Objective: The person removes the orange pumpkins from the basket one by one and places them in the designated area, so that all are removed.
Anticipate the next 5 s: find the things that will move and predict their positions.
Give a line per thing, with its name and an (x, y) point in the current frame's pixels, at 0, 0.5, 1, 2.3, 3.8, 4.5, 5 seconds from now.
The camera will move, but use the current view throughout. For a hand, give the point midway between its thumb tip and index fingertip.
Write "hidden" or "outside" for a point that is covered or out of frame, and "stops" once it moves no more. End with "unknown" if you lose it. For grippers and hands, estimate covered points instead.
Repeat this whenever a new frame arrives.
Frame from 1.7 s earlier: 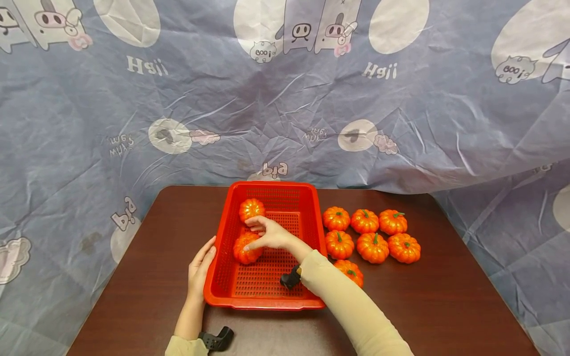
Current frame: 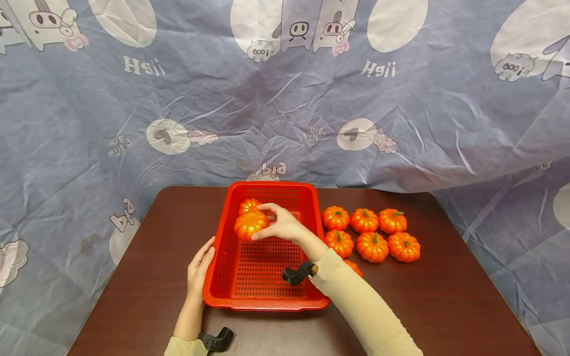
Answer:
orange pumpkin: (251, 225) (274, 216) (307, 220) (374, 241) (387, 267) (383, 274) (382, 277)
right hand: (261, 222) (282, 212) (314, 218) (384, 238) (400, 268) (393, 276) (393, 278)

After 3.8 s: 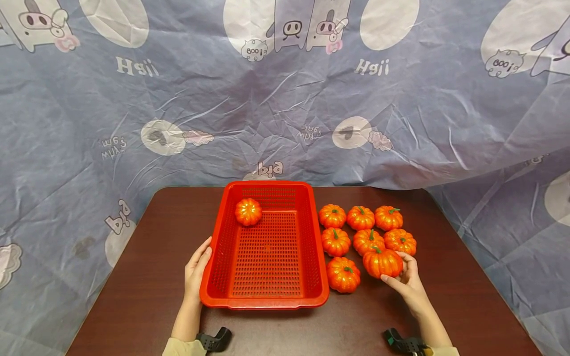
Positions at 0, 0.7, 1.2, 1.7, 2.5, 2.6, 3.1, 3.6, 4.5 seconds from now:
orange pumpkin: (383, 263) (380, 271) stops
right hand: (396, 264) (390, 273) (389, 274) (389, 273) (391, 237) (386, 229) (347, 193) (312, 185) (270, 193)

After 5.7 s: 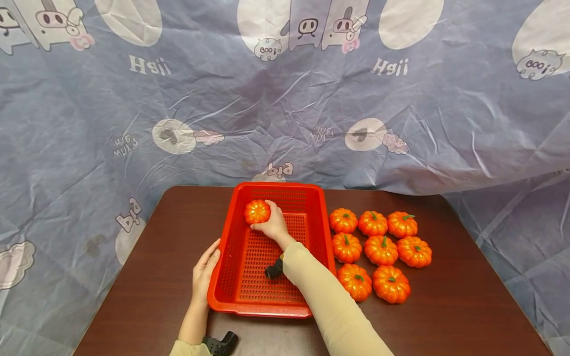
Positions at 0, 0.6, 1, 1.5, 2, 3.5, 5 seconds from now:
orange pumpkin: (257, 213) (265, 199) (273, 193) (286, 192) (310, 204) (400, 253) (435, 280)
right hand: (264, 213) (272, 201) (280, 193) (295, 189) (318, 202) (412, 251) (449, 282)

